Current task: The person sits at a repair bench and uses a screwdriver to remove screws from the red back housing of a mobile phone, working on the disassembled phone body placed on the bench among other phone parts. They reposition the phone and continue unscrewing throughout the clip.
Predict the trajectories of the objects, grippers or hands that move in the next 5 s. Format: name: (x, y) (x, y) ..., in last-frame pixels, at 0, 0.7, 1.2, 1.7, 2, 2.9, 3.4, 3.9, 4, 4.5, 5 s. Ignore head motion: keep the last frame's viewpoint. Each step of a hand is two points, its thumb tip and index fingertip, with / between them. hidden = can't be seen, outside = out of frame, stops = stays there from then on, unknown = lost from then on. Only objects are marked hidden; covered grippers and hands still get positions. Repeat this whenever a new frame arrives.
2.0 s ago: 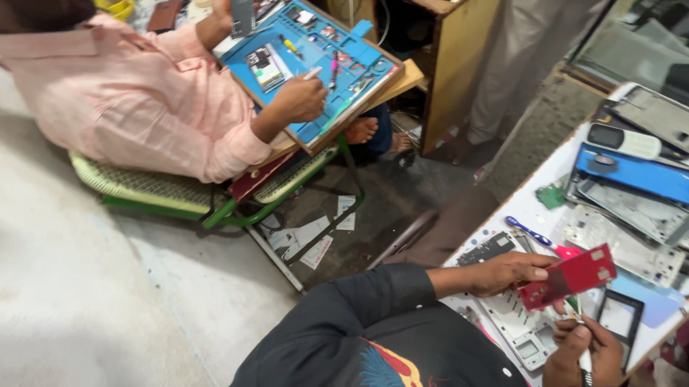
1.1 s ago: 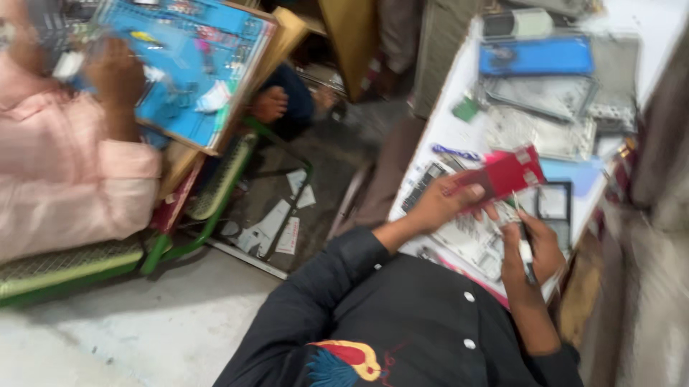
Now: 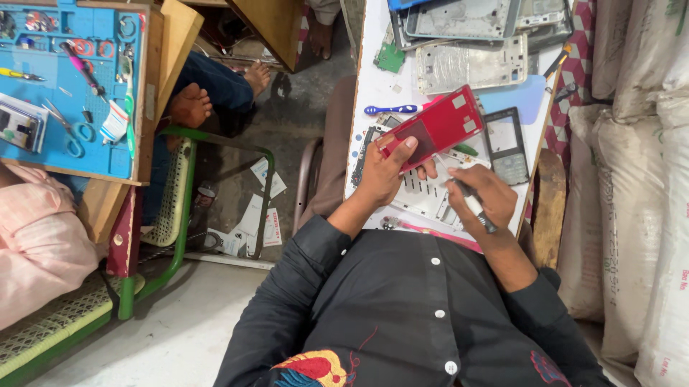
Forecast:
red phone back cover: (432, 130) (432, 111) (433, 105) (432, 106) (433, 107) (436, 112) (437, 118) (440, 129) (440, 129) stops
white and black screwdriver: (469, 197) (469, 179) (474, 166) (472, 166) (472, 169) (487, 169) (488, 176) (487, 192) (491, 189) (486, 195) (485, 198)
left hand: (412, 139)/(429, 137) (414, 118)/(431, 115) (415, 111)/(431, 109) (416, 114)/(433, 114) (416, 115)/(433, 113) (420, 121)/(437, 123) (418, 125)/(436, 130) (417, 135)/(438, 139) (414, 134)/(437, 137) (411, 138)/(433, 145) (411, 141)/(432, 148)
right hand: (451, 182)/(457, 171) (450, 165)/(454, 149) (455, 157)/(458, 139) (453, 159)/(458, 141) (454, 159)/(456, 144) (468, 156)/(472, 141) (469, 163)/(472, 149) (470, 177)/(474, 165) (471, 176)/(475, 163) (466, 185)/(470, 172) (464, 186)/(469, 173)

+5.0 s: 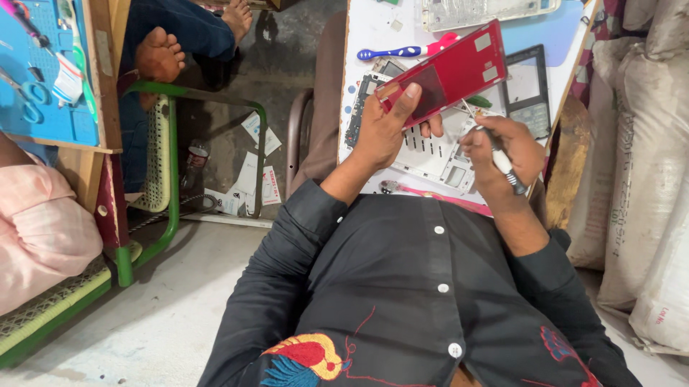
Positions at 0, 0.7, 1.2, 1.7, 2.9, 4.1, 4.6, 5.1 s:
red phone back cover: (445, 75) (443, 79) (443, 79) (445, 78) (445, 82) (466, 117) (449, 99) (434, 88)
white and black screwdriver: (495, 151) (486, 161) (480, 162) (480, 161) (476, 164) (555, 156) (506, 161) (509, 167)
left hand: (411, 84)/(436, 92) (410, 87)/(436, 97) (410, 87)/(435, 98) (411, 89)/(435, 99) (416, 89)/(439, 100) (434, 116)/(441, 117) (430, 128)/(437, 114) (423, 106)/(435, 104)
right hand: (471, 137)/(477, 121) (474, 138)/(481, 124) (467, 139)/(472, 127) (463, 141)/(470, 130) (467, 145)/(473, 135) (528, 150)/(541, 127) (464, 149)/(474, 139) (521, 185)/(490, 130)

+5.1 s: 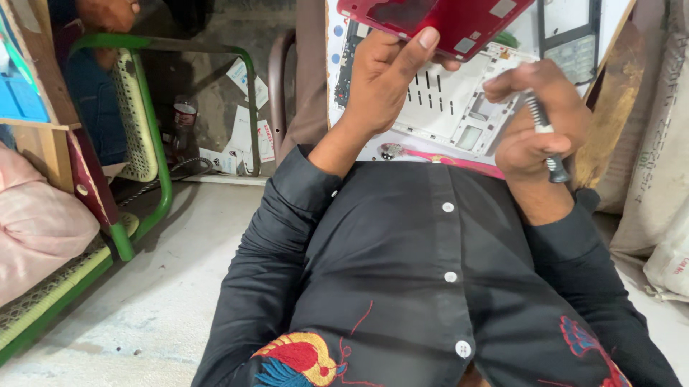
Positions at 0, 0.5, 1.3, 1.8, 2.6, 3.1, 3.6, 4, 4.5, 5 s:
red phone back cover: (441, 11) (444, 13) (443, 22) (410, 42) (405, 32) (404, 32) (406, 30) (406, 23) outside outside
white and black screwdriver: (536, 116) (521, 120) (527, 123) (514, 132) (500, 138) (494, 136) (511, 125) (516, 128) (510, 94) (522, 80)
left hand: (427, 37)/(443, 33) (435, 38)/(444, 49) (432, 40)/(437, 48) (442, 56)/(446, 43) (439, 44)/(454, 15) (440, 48)/(463, 11) (442, 48)/(466, 9) (441, 45)/(463, 12) (441, 2)/outside outside
right hand: (551, 140)/(513, 67) (511, 101)/(495, 77) (519, 100)/(504, 85) (507, 112)/(488, 94) (489, 110)/(477, 107) (482, 103)/(476, 102) (495, 92)/(488, 88) (495, 94)/(489, 86) (487, 65)/(480, 67) (500, 46)/(487, 52)

